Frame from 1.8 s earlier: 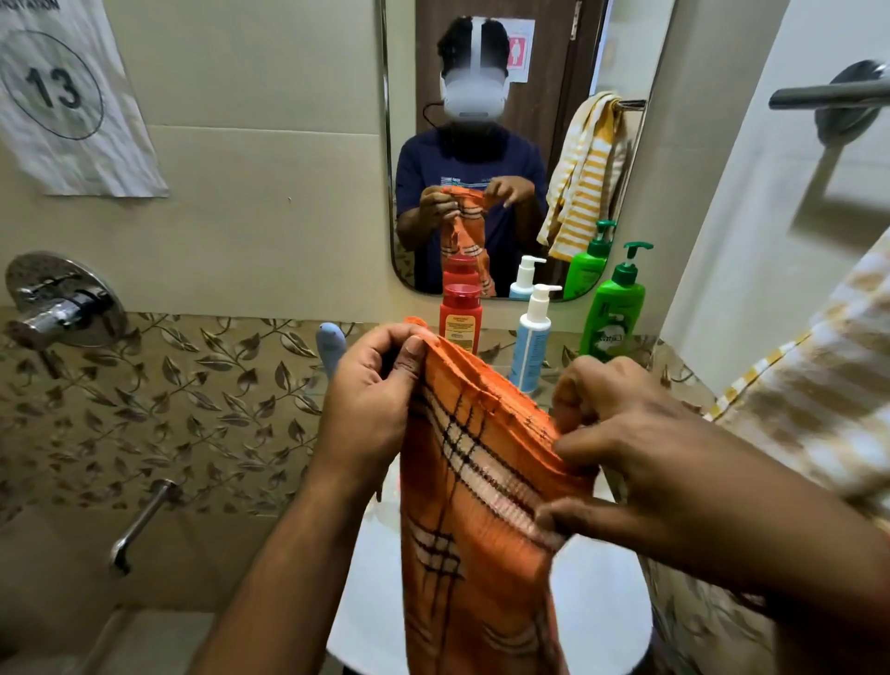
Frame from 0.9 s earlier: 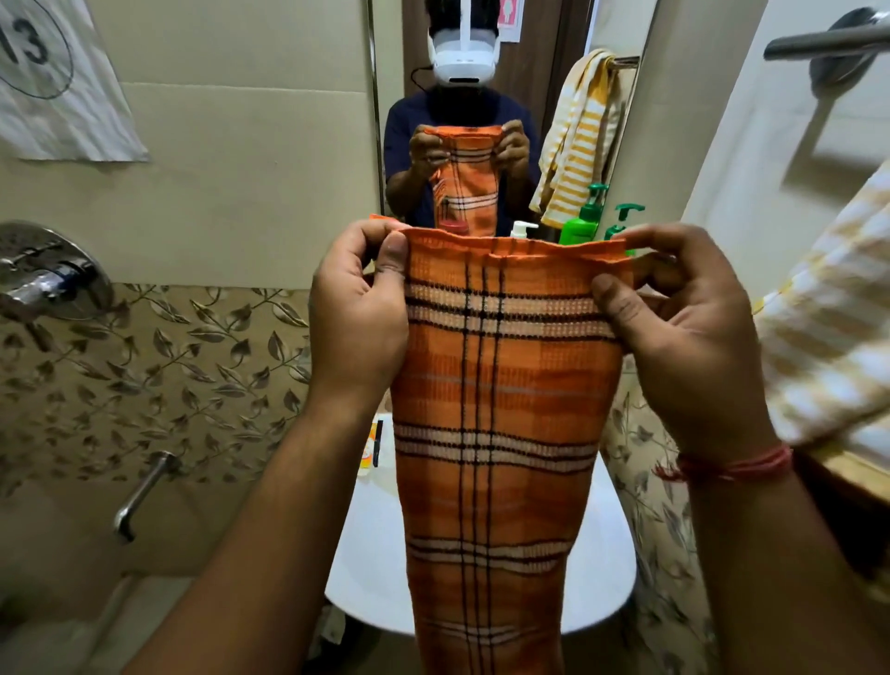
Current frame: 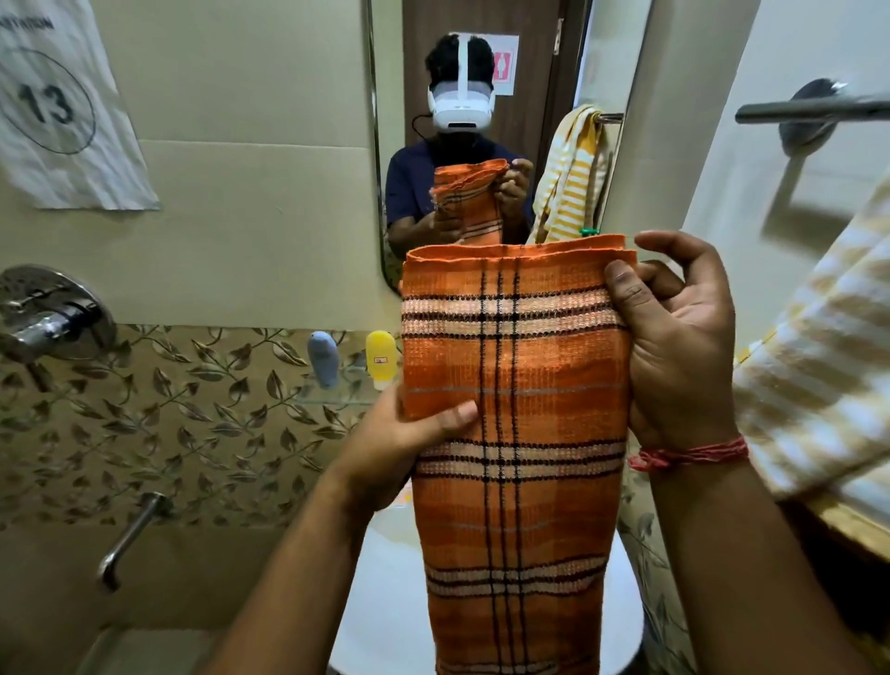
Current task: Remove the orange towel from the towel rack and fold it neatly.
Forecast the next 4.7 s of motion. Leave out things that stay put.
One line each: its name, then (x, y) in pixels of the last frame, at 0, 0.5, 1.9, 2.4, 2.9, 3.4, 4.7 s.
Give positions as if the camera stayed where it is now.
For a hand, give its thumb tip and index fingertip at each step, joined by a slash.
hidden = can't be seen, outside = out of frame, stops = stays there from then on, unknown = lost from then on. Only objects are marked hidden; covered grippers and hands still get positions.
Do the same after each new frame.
orange plaid towel: (517, 445) (479, 450) (494, 486) (476, 506) (477, 503) (508, 498) (675, 215)
left hand: (483, 411)/(474, 378) (449, 320)/(476, 325) (465, 382)/(416, 314) (471, 393)/(434, 319) (480, 383)/(431, 314) (459, 402)/(441, 328) (664, 73)/(683, 28)
right hand: (611, 262)/(637, 236) (544, 362)/(547, 321) (542, 393)/(538, 355) (525, 404)/(554, 337) (522, 408)/(553, 329) (542, 378)/(570, 334) (805, 22)/outside

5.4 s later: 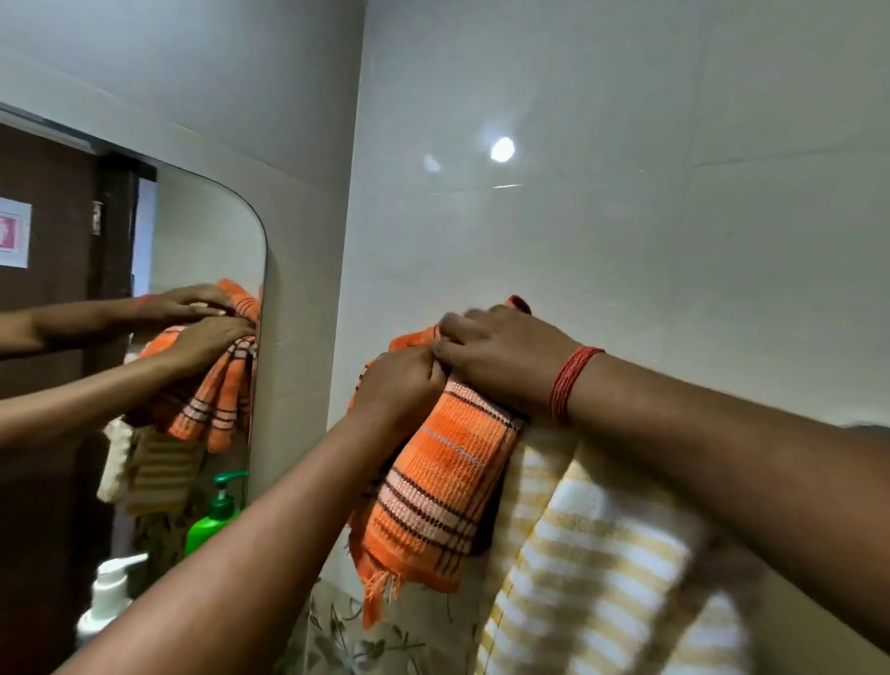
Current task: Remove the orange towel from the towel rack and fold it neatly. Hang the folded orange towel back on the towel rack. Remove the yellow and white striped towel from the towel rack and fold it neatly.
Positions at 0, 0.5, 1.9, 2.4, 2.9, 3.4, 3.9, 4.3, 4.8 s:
orange plaid towel: (438, 466) (449, 458) (470, 457) (433, 453) stops
yellow and white striped towel: (612, 557) (612, 557) (612, 557) (621, 643) (656, 633) (736, 604) outside outside outside
left hand: (444, 347)/(445, 370) (448, 371)/(436, 377) (440, 413)/(417, 357) (619, 528)/(604, 457) (673, 546)/(633, 524) outside/(889, 600) outside outside outside
right hand: (455, 353)/(446, 351) (410, 387)/(449, 376) (512, 474)/(500, 370) (682, 486)/(726, 447) (732, 576)/(722, 552) outside outside outside outside

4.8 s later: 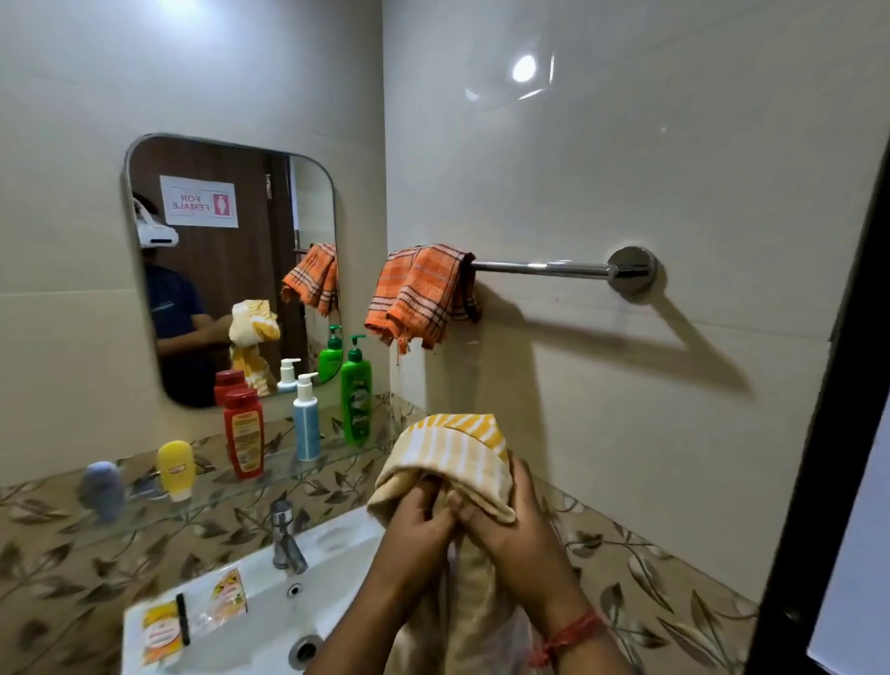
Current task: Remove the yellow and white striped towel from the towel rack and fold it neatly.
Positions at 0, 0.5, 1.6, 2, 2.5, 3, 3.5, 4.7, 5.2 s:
yellow and white striped towel: (456, 508) (362, 573) (380, 578) (388, 585) (368, 569) (354, 543) (358, 560) (323, 579) (340, 554)
left hand: (459, 491)/(465, 470) (323, 478)/(344, 473) (336, 466)/(349, 485) (340, 529)/(342, 512) (294, 483)/(313, 490) (306, 441)/(296, 445) (295, 522)/(287, 519) (293, 475)/(295, 464) (267, 468)/(259, 469)
right hand: (449, 497)/(479, 449) (361, 490)/(365, 471) (335, 487)/(330, 491) (354, 479)/(350, 486) (350, 462)/(345, 466) (325, 439)/(315, 445) (354, 453)/(350, 451) (279, 499)/(272, 494) (293, 476)/(301, 484)

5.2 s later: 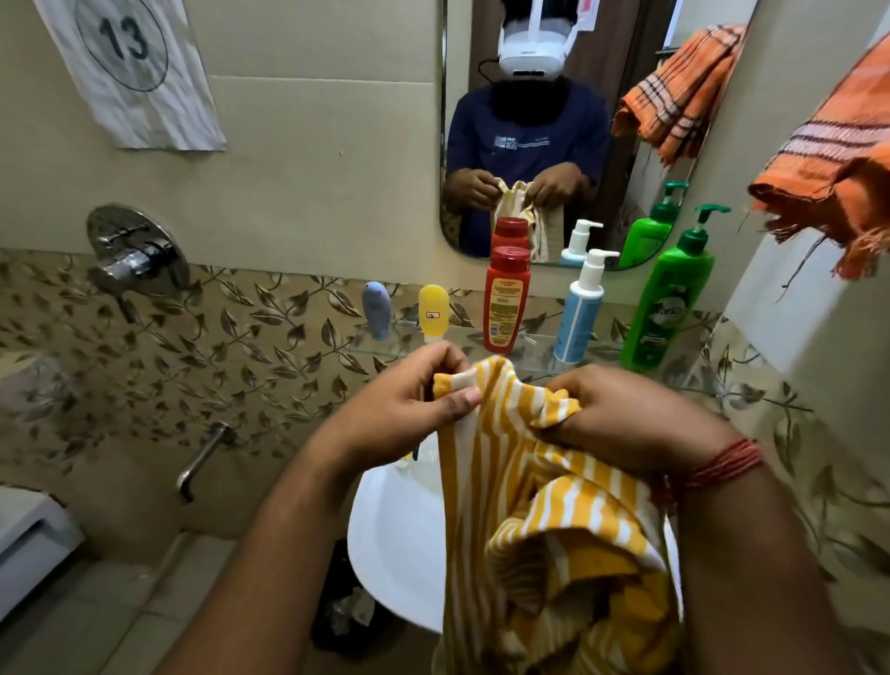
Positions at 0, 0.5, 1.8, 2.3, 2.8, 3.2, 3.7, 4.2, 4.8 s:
yellow and white striped towel: (549, 529) (473, 504) (487, 469) (475, 442) (499, 465) (502, 491) (503, 493) (512, 502) (527, 493)
left hand: (486, 388)/(477, 383) (424, 334)/(444, 335) (525, 316)/(522, 313) (311, 218)/(329, 262) (494, 298)/(490, 323) (533, 357)/(548, 330) (546, 365)/(557, 341) (542, 375)/(562, 346) (500, 338)/(499, 357)
right hand: (519, 411)/(529, 423) (513, 415)/(509, 444) (499, 281)/(503, 309) (554, 344)/(556, 380) (502, 295)/(521, 330) (499, 316)/(512, 347) (510, 317)/(511, 349) (516, 338)/(520, 359) (538, 360)/(537, 372)

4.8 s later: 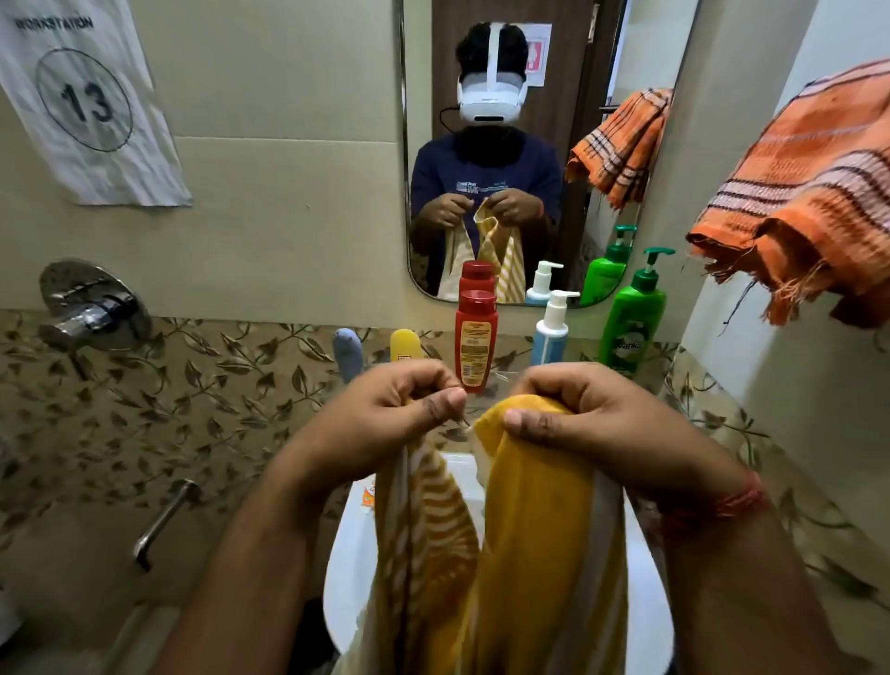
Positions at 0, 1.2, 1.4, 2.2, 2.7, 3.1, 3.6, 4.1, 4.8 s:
yellow and white striped towel: (501, 550) (490, 566) (488, 576) (486, 581) (488, 567) (459, 503) (486, 545) (447, 565) (426, 577)
left hand: (467, 391)/(467, 409) (498, 437)/(497, 442) (492, 448)/(491, 438) (504, 448)/(508, 448) (473, 415)/(485, 441) (349, 357)/(381, 363) (431, 364)/(458, 356) (455, 397)/(457, 369) (428, 385)/(437, 372)
right hand: (503, 413)/(504, 424) (494, 432)/(497, 447) (495, 450)/(493, 452) (497, 431)/(503, 442) (529, 439)/(528, 448) (595, 418)/(571, 423) (524, 384)/(521, 412) (467, 394)/(473, 395) (431, 419)/(425, 379)

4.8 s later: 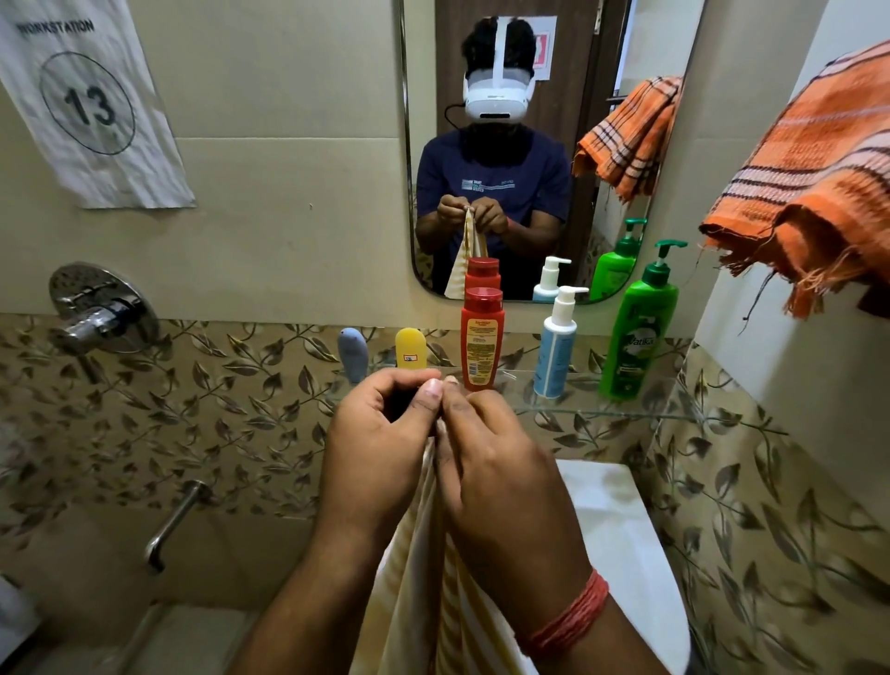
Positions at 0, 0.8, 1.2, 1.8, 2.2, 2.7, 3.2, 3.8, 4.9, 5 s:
yellow and white striped towel: (431, 585) (441, 605) (430, 644) (398, 671) outside outside outside outside (421, 578) (418, 575)
left hand: (432, 385)/(441, 372) (424, 424)/(451, 393) (361, 417)/(375, 386) (222, 416)/(228, 389) (208, 411)/(216, 389) (202, 404)/(213, 384) (143, 425)/(158, 396) (481, 599)/(453, 527) (274, 376)/(280, 383) (244, 379)/(248, 382)
right hand: (434, 420)/(429, 379) (437, 500)/(433, 506) (429, 567)/(439, 589) (474, 560)/(474, 586) (431, 671)/(436, 669) outside (470, 654)/outside (451, 549)/(437, 570) (573, 578)/(576, 591) (583, 562)/(596, 579)

